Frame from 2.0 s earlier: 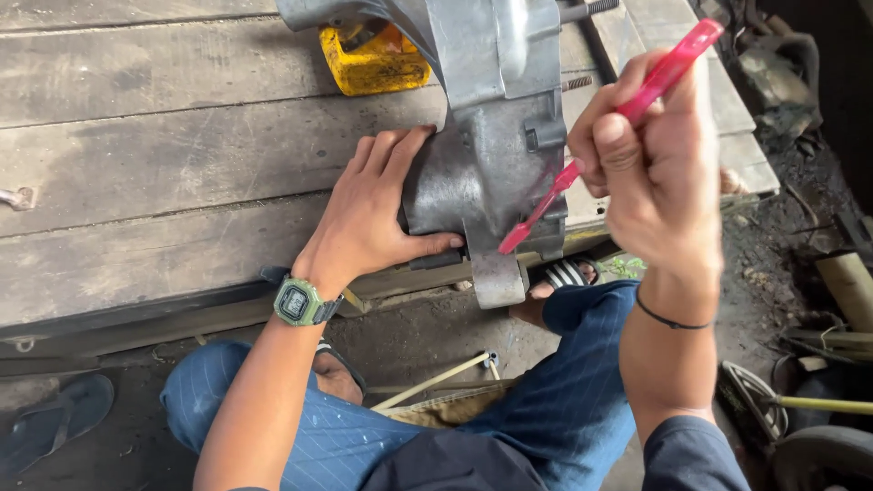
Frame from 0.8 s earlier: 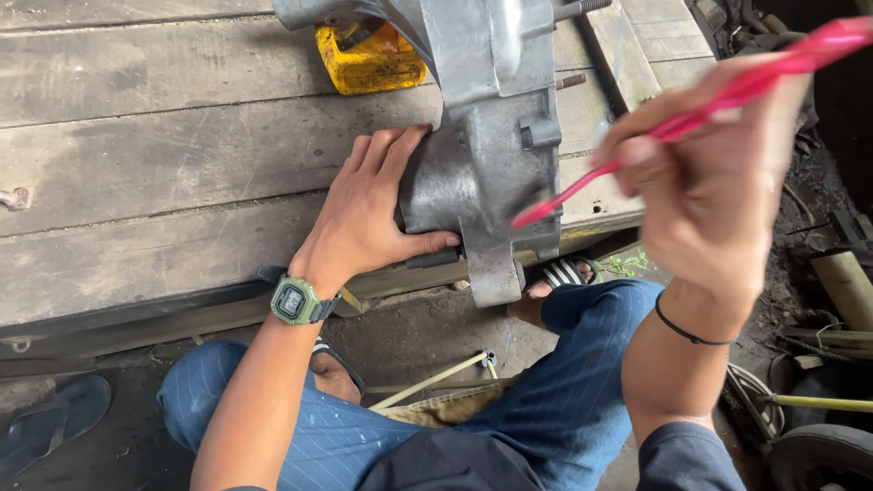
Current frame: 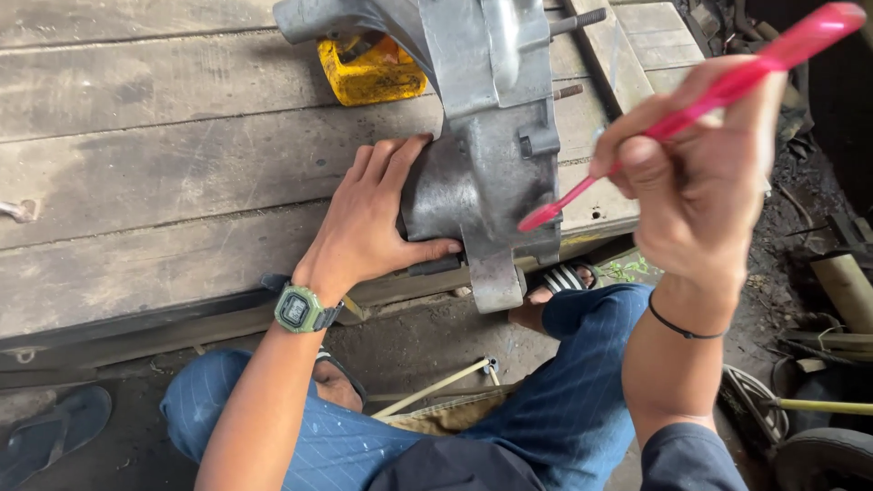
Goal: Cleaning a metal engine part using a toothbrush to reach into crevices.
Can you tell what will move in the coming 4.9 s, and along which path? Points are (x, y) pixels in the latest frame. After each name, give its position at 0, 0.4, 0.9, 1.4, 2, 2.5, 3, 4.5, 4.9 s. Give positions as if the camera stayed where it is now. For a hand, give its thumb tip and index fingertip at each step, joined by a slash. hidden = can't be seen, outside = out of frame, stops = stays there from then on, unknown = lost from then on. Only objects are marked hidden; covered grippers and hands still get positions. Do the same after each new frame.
pink toothbrush: (666, 128) (621, 141) (642, 130) (659, 134) (608, 150) (598, 150) (612, 147) (699, 109) (684, 123)
right hand: (638, 128)/(672, 111) (581, 151)/(580, 132) (608, 130)/(633, 91) (624, 130)/(664, 102) (575, 162)/(602, 148) (568, 160)/(594, 143) (582, 155)/(607, 138) (687, 102)/(716, 89) (659, 119)/(708, 100)

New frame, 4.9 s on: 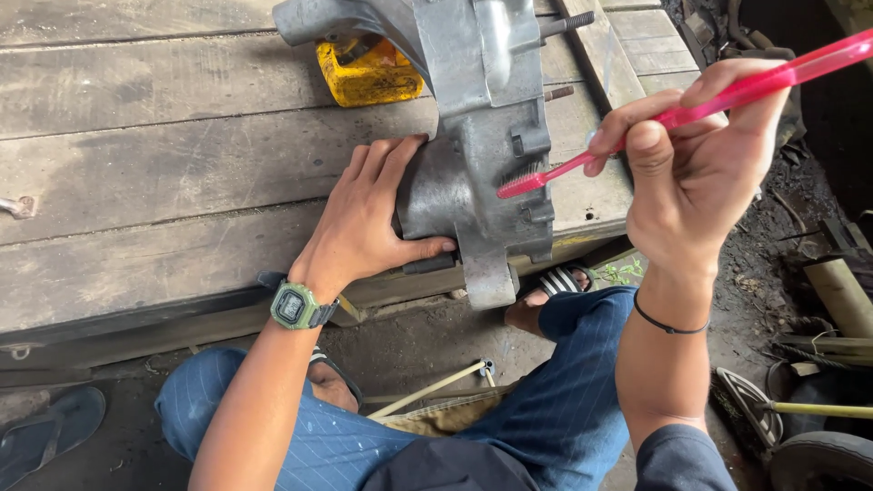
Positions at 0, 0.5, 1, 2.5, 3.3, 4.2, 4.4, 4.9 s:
pink toothbrush: (668, 121) (657, 131) (631, 148) (690, 75) (683, 79) (673, 76) (681, 83) (660, 101)
right hand: (644, 117)/(691, 100) (622, 118)/(677, 98) (589, 150)/(658, 123) (736, 57)/(755, 67) (705, 57)/(740, 54) (682, 46)/(712, 64) (684, 47)/(707, 65) (647, 81)/(691, 86)

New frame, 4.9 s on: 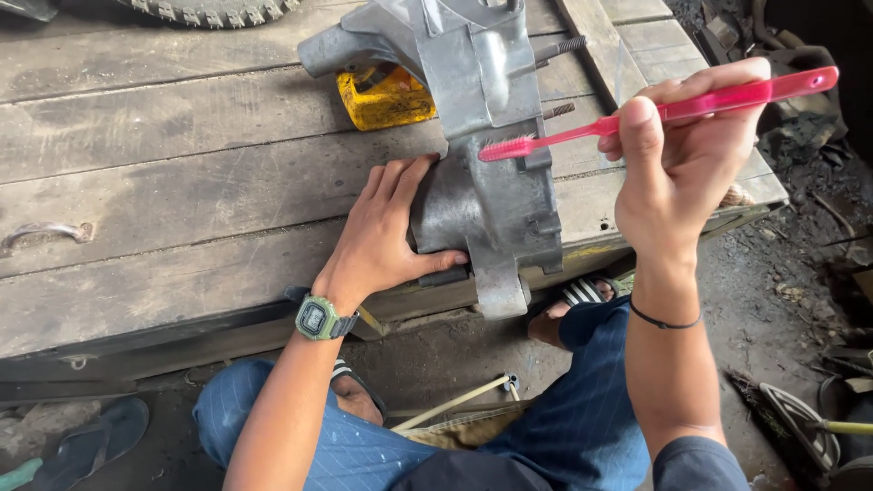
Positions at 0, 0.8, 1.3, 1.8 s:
pink toothbrush: (655, 115) (692, 109) (670, 116) (637, 136)
right hand: (640, 96)/(685, 98) (683, 86)/(726, 86) (655, 89)/(693, 86) (625, 115)/(666, 116)

